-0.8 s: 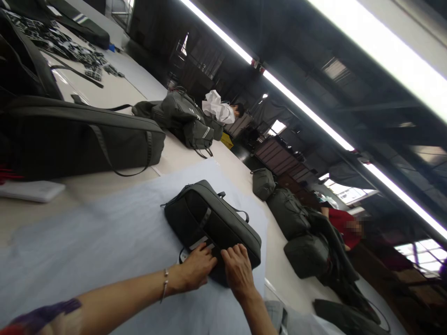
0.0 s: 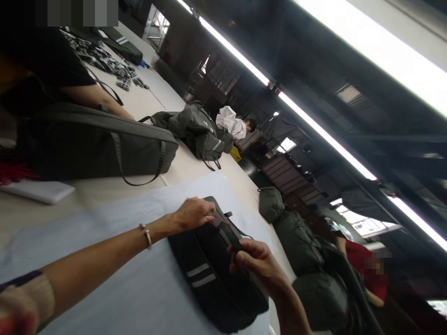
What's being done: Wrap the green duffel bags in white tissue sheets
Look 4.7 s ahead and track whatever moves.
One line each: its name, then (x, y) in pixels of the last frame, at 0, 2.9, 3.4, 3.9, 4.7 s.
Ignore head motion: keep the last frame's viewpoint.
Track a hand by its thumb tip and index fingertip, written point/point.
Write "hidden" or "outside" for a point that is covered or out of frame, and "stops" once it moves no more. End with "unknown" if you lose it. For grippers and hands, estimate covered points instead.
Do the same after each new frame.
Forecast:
green duffel bag: (217, 265) hidden hidden hidden (220, 251)
white tissue sheet: (147, 265) (147, 265) (214, 218) (227, 206) (222, 230)
right hand: (235, 255)/(229, 253) (246, 227)/(247, 223) (242, 227)/(243, 225) (256, 230)/(257, 235) (262, 279)/(257, 268)

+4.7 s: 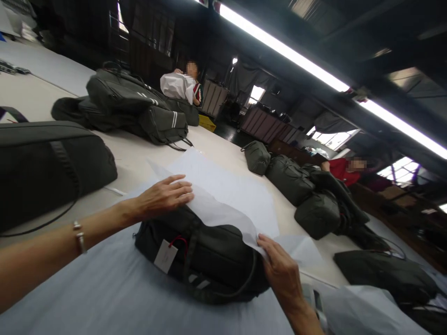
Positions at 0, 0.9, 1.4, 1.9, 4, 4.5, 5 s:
green duffel bag: (203, 253) (209, 241) (206, 266) (183, 308) stops
white tissue sheet: (189, 233) outside outside outside (196, 289) (185, 327) outside
left hand: (187, 199)/(193, 202) (158, 199)/(159, 211) (156, 221)/(154, 223) (133, 218)/(123, 186) outside/(279, 330) outside outside/(268, 328)
right hand: (266, 249)/(258, 239) (314, 272)/(301, 263) (282, 298)/(267, 282) (281, 256)/(276, 230) (336, 300)/(322, 292) unknown

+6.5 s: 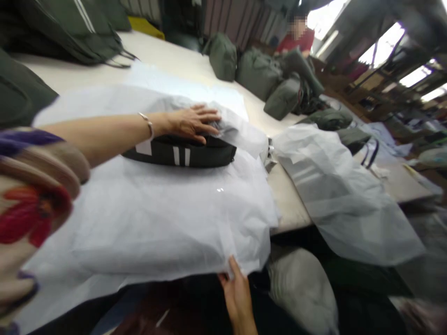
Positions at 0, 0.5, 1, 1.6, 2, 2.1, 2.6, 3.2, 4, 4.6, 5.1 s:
white tissue sheet: (168, 191) (175, 183) (184, 158) (173, 167) (171, 169) (171, 170) (157, 162) (160, 125) (179, 118) (182, 115) (178, 122)
right hand: (230, 253)/(231, 246) (249, 166)/(248, 165) (221, 94)/(223, 100) (223, 110)/(225, 108) (223, 109)/(224, 106) (223, 109)/(224, 105) (222, 108)/(223, 106) (230, 102)/(224, 103) (223, 100)/(224, 100) (220, 90)/(215, 93) (224, 94)/(221, 101)

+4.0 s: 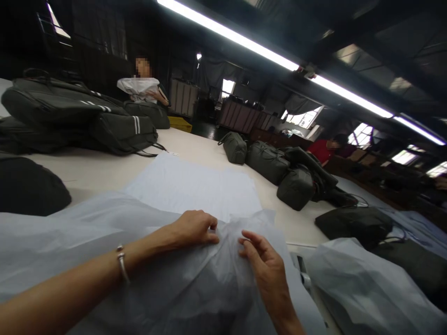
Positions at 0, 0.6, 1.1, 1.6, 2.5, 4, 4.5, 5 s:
white tissue sheet: (182, 265) (187, 250) (178, 268) (172, 273) (171, 265) (146, 278) (164, 263) (166, 275)
left hand: (217, 240)/(214, 235) (212, 224)/(209, 222) (241, 261)/(237, 223) (239, 262)/(237, 226) (162, 246)/(166, 225) (156, 198)/(163, 190) (237, 265)/(236, 229) (234, 263)/(235, 232)
right hand: (246, 240)/(244, 231) (238, 210)/(231, 208) (243, 214)/(238, 215) (294, 319)/(285, 307) (227, 233)/(225, 222) (234, 223)/(233, 234) (263, 216)/(261, 220) (288, 247)/(288, 245)

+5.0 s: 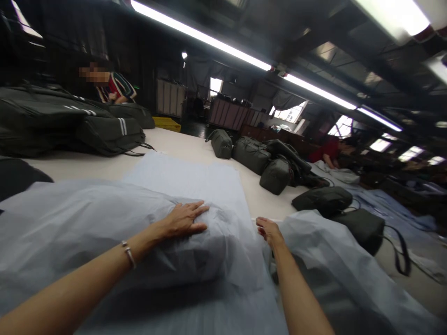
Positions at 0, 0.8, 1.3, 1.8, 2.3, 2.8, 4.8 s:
white tissue sheet: (150, 237) (172, 229) (163, 232) (146, 238) (152, 226) (153, 224) (73, 249)
left hand: (205, 227)/(208, 207) (203, 226)/(208, 206) (204, 226)/(208, 206) (206, 232)/(209, 206) (207, 232)/(210, 205) (206, 232)/(209, 207) outside/(11, 274)
right hand: (256, 219)/(257, 219) (278, 257)/(280, 263) (286, 271)/(287, 283) (263, 228)/(268, 238) (211, 210)/(211, 206) (206, 186)/(203, 187) (104, 195)/(113, 197)

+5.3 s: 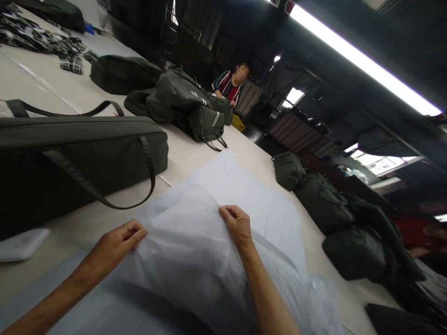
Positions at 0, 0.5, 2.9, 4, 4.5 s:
white tissue sheet: (203, 256) (238, 278) (263, 307) (227, 253) (264, 282)
left hand: (149, 231)/(138, 237) (236, 241)/(235, 232) (245, 236)/(236, 223) (227, 230)/(230, 210) unknown

